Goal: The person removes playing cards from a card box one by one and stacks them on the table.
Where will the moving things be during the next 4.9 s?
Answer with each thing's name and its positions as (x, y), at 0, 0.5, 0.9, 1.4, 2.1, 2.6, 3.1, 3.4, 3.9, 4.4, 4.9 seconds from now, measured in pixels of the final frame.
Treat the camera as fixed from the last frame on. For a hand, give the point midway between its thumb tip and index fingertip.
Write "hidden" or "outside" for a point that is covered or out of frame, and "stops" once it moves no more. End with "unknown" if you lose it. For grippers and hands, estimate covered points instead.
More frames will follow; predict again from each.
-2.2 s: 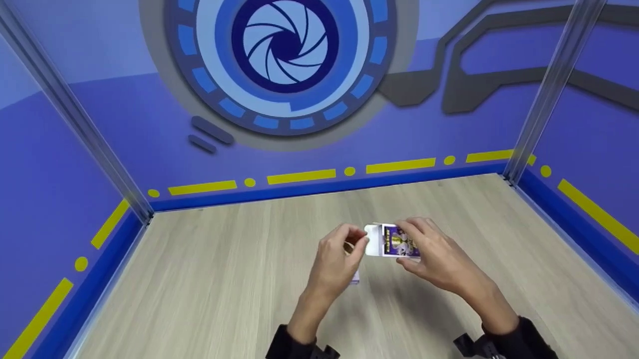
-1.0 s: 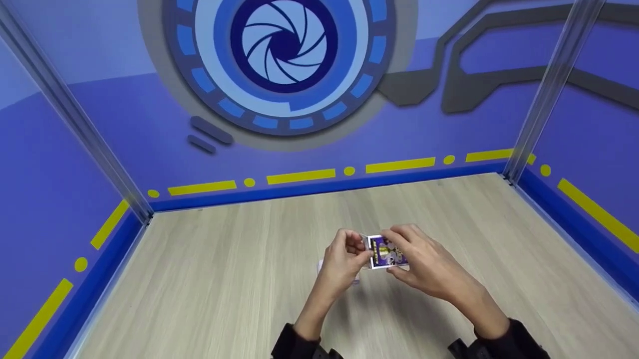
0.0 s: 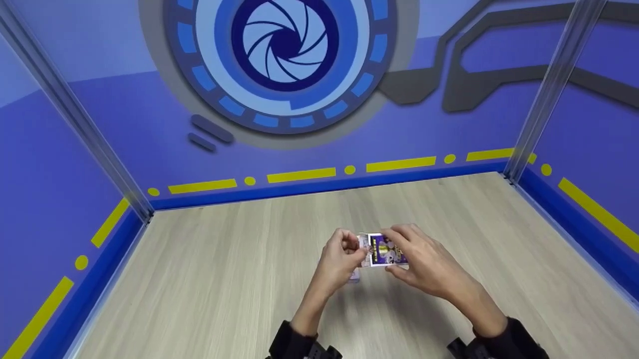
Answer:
purple and white card box: (387, 249) (394, 243) (394, 245) (395, 244) (399, 240) (405, 235) stops
playing card with patterned back: (363, 249) (360, 242) (358, 245) (357, 245) (350, 240) (338, 238) (339, 254) (340, 260) (342, 266) stops
left hand: (365, 249) (353, 244) (356, 251) (362, 257) (353, 252) (339, 251) (341, 263) (341, 268) (340, 273) (342, 277) (344, 277)
right hand: (387, 253) (392, 248) (392, 248) (393, 248) (398, 245) (406, 239) stops

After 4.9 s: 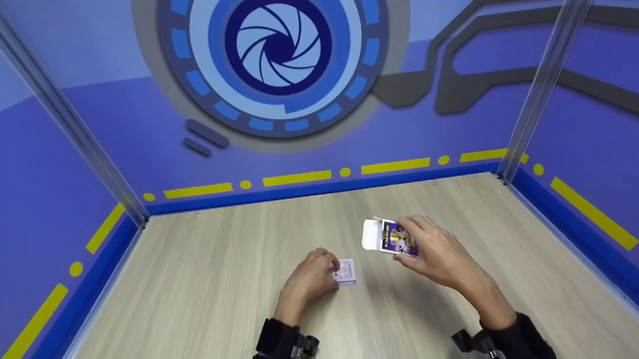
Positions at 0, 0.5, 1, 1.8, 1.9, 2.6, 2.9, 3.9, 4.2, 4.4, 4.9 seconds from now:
purple and white card box: (398, 237) (398, 237) (392, 243) (386, 249) (385, 249) (385, 249) (388, 246) (389, 245) (393, 242) (394, 241) (396, 237)
playing card with patterned back: hidden hidden hidden hidden hidden (358, 249) (354, 246) (351, 247) (346, 242) (339, 238) (329, 241)
left hand: (340, 279) (344, 242) (368, 244) (367, 248) (366, 249) (357, 249) (355, 250) (361, 257) (353, 254) (344, 251) (332, 253)
right hand: (398, 243) (397, 243) (391, 248) (385, 253) (384, 253) (384, 253) (386, 250) (387, 250) (391, 246) (393, 245) (396, 242)

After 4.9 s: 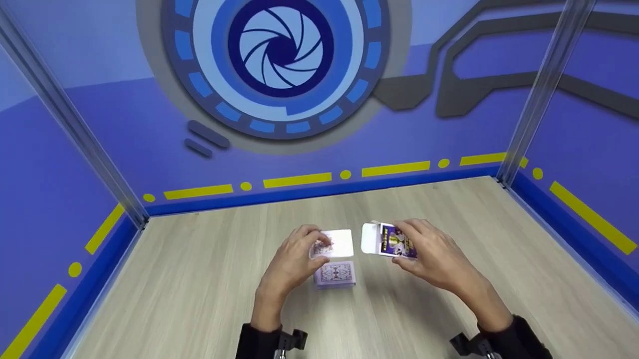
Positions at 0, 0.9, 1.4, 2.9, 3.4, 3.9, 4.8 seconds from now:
purple and white card box: (397, 240) (397, 242) (398, 242) (397, 242) (393, 244) (389, 249) (384, 254)
playing card with patterned back: (332, 243) (337, 266) (339, 270) stops
left hand: (332, 256) (335, 273) (336, 279) (339, 244) (369, 244) (367, 246) (365, 253)
right hand: (397, 245) (396, 246) (396, 247) (396, 247) (392, 249) (387, 253) (383, 258)

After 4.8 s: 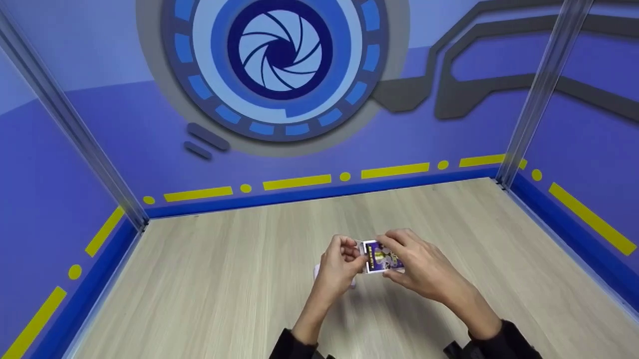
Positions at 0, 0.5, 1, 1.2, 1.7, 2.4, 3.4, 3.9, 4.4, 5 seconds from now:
purple and white card box: (383, 255) (387, 251) (389, 250) (390, 250) (390, 248) (403, 237) stops
playing card with patterned back: hidden (357, 252) (359, 251) (356, 253) (354, 250) (339, 240) (334, 266) (337, 272) stops
left hand: (365, 255) (356, 252) (357, 256) (362, 264) (362, 261) (340, 251) (333, 272) (337, 278) (339, 281) (339, 283)
right hand: (382, 259) (386, 254) (388, 254) (389, 253) (389, 252) (403, 243) stops

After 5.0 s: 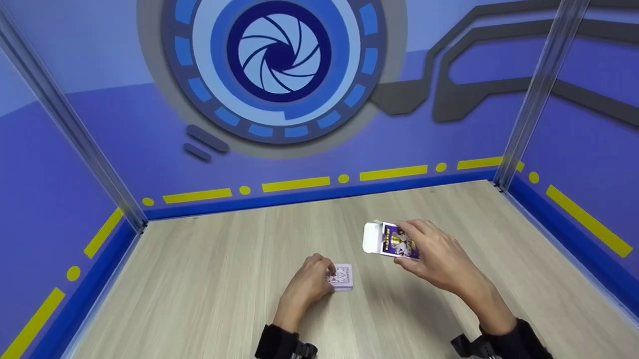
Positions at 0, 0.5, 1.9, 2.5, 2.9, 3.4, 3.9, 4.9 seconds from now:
purple and white card box: (399, 241) (399, 241) (385, 252) (383, 255) (386, 252) (388, 249) (386, 252) (397, 240)
playing card with patterned back: hidden hidden hidden hidden (361, 253) (354, 248) (354, 253) (337, 240)
left hand: (337, 285) (337, 286) (366, 255) (364, 260) (359, 257) (355, 251) (364, 264) (339, 253)
right hand: (399, 246) (399, 246) (386, 256) (385, 258) (386, 256) (388, 254) (386, 257) (398, 245)

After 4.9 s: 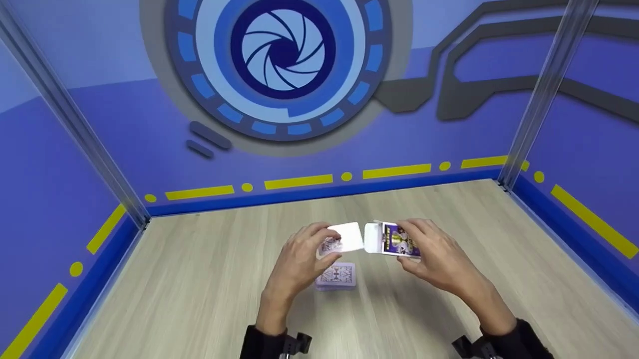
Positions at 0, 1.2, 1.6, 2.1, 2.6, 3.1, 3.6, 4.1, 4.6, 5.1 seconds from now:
purple and white card box: (400, 239) (399, 240) (399, 240) (399, 240) (398, 241) (398, 242) (393, 248) (387, 251) stops
playing card with patterned back: (340, 238) (338, 267) (338, 275) stops
left hand: (343, 251) (337, 275) (337, 281) (336, 284) (334, 284) (338, 256) (368, 248) (365, 249) (365, 253) (356, 249)
right hand: (401, 244) (401, 244) (400, 245) (401, 244) (400, 246) (399, 246) (393, 253) (387, 256) stops

